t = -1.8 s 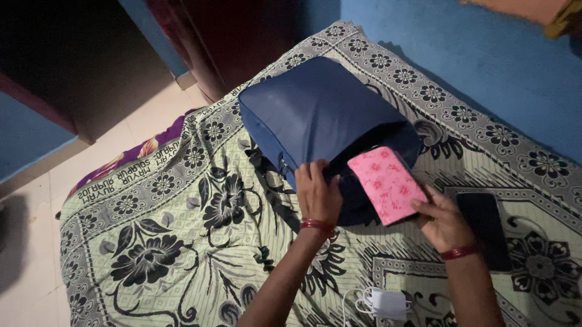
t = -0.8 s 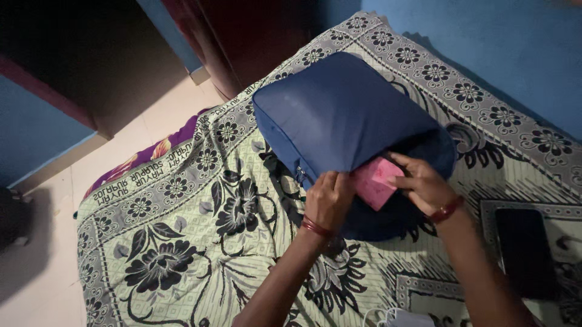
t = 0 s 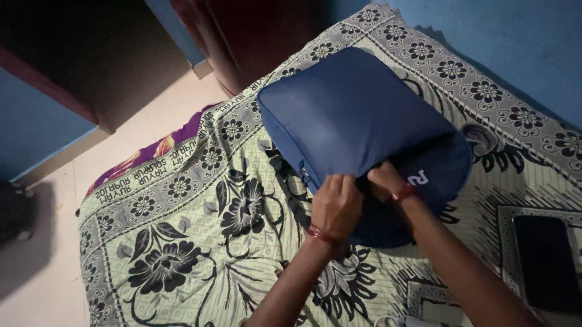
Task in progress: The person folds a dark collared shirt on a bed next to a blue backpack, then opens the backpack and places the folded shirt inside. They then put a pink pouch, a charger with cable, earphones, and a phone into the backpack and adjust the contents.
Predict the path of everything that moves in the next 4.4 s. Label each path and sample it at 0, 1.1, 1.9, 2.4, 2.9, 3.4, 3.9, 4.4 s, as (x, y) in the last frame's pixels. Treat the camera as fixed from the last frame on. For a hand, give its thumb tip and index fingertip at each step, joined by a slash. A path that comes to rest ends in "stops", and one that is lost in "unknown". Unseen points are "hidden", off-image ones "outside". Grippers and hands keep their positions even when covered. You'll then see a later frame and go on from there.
white charger with cable: (416, 323) (416, 323) (416, 323) (416, 323) (416, 323) (416, 325) (420, 319) (438, 246)
blue backpack: (362, 137) (363, 134) (360, 135) (359, 140) (362, 139) (363, 145) (363, 151) (365, 150)
left hand: (355, 184)/(352, 181) (345, 185)/(340, 185) (346, 190)/(337, 186) (346, 189)/(337, 185) (348, 189)/(341, 187) (352, 190)/(339, 189) (352, 198)/(330, 200) (394, 243)/(396, 229)
right hand: (362, 170)/(362, 159) (343, 167)/(342, 154) (344, 160)/(343, 149) (355, 180)/(350, 176) (419, 256)/(411, 227) outside/(425, 312) outside/(418, 300) (425, 264)/(448, 227)

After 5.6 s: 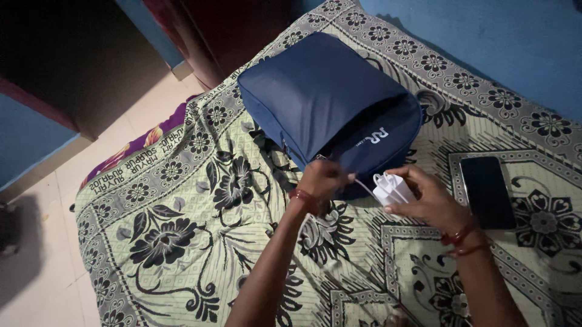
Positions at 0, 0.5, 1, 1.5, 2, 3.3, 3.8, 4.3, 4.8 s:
white charger with cable: (393, 191) (393, 167) (391, 156) (389, 160) (419, 148) (386, 167) (398, 156) (392, 156) (384, 157)
left hand: (353, 177)/(342, 179) (380, 167)/(378, 160) (391, 179)/(371, 158) (390, 183)/(374, 163) (373, 198)/(373, 192) (363, 129)/(355, 138) (389, 164)/(388, 152) (386, 162)/(377, 162) (369, 169)/(374, 157)
right hand: (385, 209)/(385, 175) (379, 178)/(394, 147) (385, 153)/(388, 147) (387, 153)/(387, 151) (423, 138)/(417, 132) (372, 186)/(385, 153) (391, 163)/(393, 147) (398, 166)/(390, 144) (382, 160)/(382, 138)

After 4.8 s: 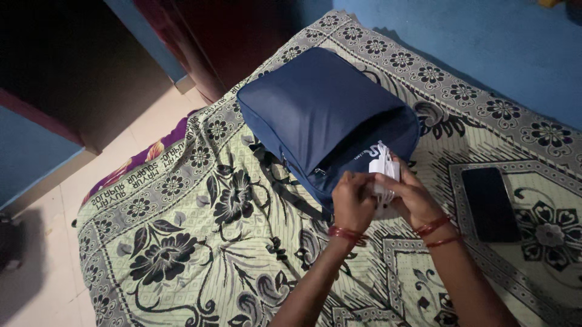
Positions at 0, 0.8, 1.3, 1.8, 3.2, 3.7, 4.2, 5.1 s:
white charger with cable: (384, 174) (354, 145) hidden hidden hidden hidden hidden hidden
black smartphone: (490, 204) (490, 204) (490, 204) (490, 204) (490, 204) (487, 203) (469, 203) (393, 176)
left hand: (369, 186)/(373, 174) (338, 175)/(330, 148) (340, 177)/(329, 146) (342, 169)/(328, 146) (349, 174)/(327, 150) stops
right hand: (382, 176)/(382, 154) (344, 154)/(358, 133) (360, 143)/(350, 131) (329, 155)/(325, 139) (401, 205)/(420, 178) (461, 227)/(516, 202) (444, 226)/(482, 218) (379, 211)/(417, 170)

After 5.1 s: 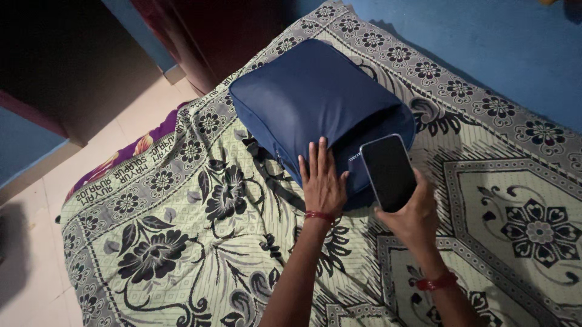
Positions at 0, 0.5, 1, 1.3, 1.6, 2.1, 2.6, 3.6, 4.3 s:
black smartphone: (390, 174) (376, 169) (369, 156) (365, 143) (361, 136) (360, 131) (358, 132) hidden hidden
left hand: (347, 172)/(326, 147) (347, 170)/(326, 148) (346, 172)/(328, 148) (345, 171)/(328, 147) (342, 171)/(327, 144) (342, 172)/(326, 145) (341, 172)/(328, 143) (313, 185)/(313, 167) (317, 174)/(317, 169)
right hand: (376, 208)/(414, 168) (364, 204)/(399, 165) (365, 163)/(382, 148) (370, 159)/(381, 136) (368, 151)/(379, 129) (361, 146)/(366, 112) (351, 144)/(370, 114) (362, 150)/(363, 145) (367, 154)/(370, 152)

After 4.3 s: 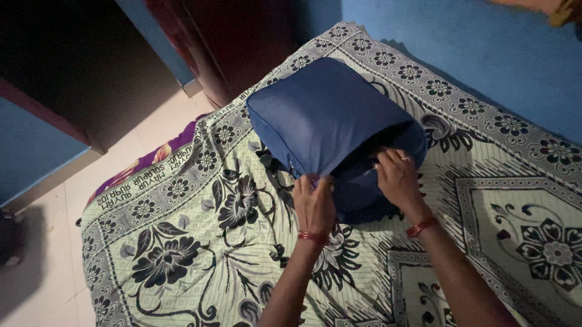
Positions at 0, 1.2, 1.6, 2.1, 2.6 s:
black smartphone: hidden hidden hidden (382, 157) (379, 185)
left hand: (327, 182)/(327, 178) (326, 183)/(331, 178) (330, 187)/(333, 181) (329, 187)/(334, 182) (339, 185)/(366, 178)
right hand: (376, 165)/(379, 163) (379, 163)/(374, 153) (371, 138)/(376, 124) (388, 164)/(388, 155) (396, 201)/(401, 174)

